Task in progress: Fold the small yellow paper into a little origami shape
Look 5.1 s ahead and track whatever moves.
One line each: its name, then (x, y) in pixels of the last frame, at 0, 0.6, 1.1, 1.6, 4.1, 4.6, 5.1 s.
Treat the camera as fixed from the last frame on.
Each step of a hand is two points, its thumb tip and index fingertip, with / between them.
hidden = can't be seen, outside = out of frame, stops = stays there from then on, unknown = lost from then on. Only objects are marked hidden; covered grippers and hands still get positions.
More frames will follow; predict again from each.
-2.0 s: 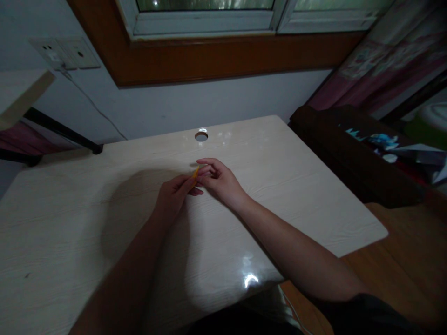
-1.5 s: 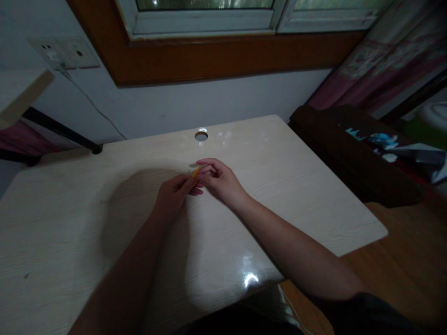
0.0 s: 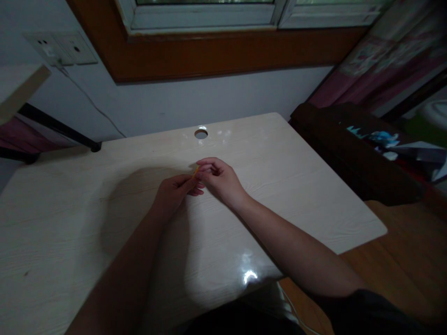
right hand: (198, 174)/(198, 165) (197, 174)/(198, 162) (197, 174)/(200, 164) (197, 174)/(199, 165) (198, 174)/(202, 178) (200, 170)/(204, 174) (195, 176)/(198, 179)

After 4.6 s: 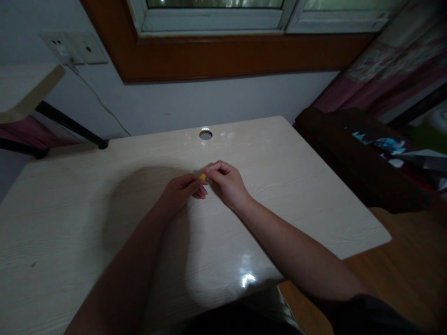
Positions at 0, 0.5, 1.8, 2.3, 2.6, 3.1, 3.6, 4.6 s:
left hand: (205, 181)/(206, 188) (202, 179)/(204, 186) (196, 176)/(202, 185) (200, 179)/(202, 186) (198, 179)/(201, 186) (198, 177)/(201, 184) (190, 171)/(189, 168) (190, 175)/(184, 173)

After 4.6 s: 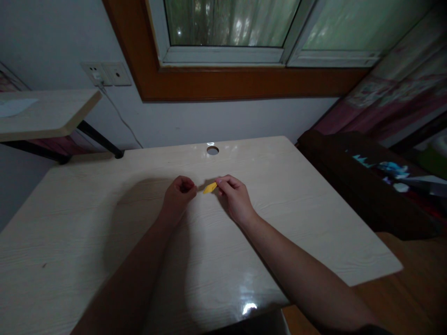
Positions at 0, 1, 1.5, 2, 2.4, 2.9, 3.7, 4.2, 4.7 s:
left hand: (198, 188)/(192, 186) (200, 187)/(199, 190) (205, 191)/(204, 193) (206, 191)/(206, 195) (206, 192)/(206, 194) (204, 189)/(199, 184) (204, 191)/(201, 186) (203, 193)/(205, 190) (202, 196)/(202, 193)
right hand: (218, 180)/(216, 184) (218, 179)/(215, 183) (211, 186)/(209, 189) (208, 190)/(209, 192) (209, 189)/(211, 192) (210, 187)/(211, 184) (208, 189)/(209, 188) (210, 192)/(208, 192) (211, 193)/(207, 193)

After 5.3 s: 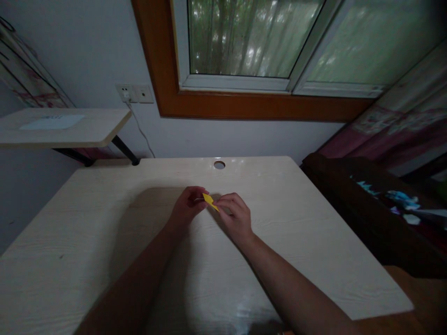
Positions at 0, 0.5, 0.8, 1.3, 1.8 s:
right hand: (217, 206)/(214, 206) (214, 206)/(209, 204) (210, 205)/(210, 198) (212, 202)/(213, 196) (211, 202)/(214, 199)

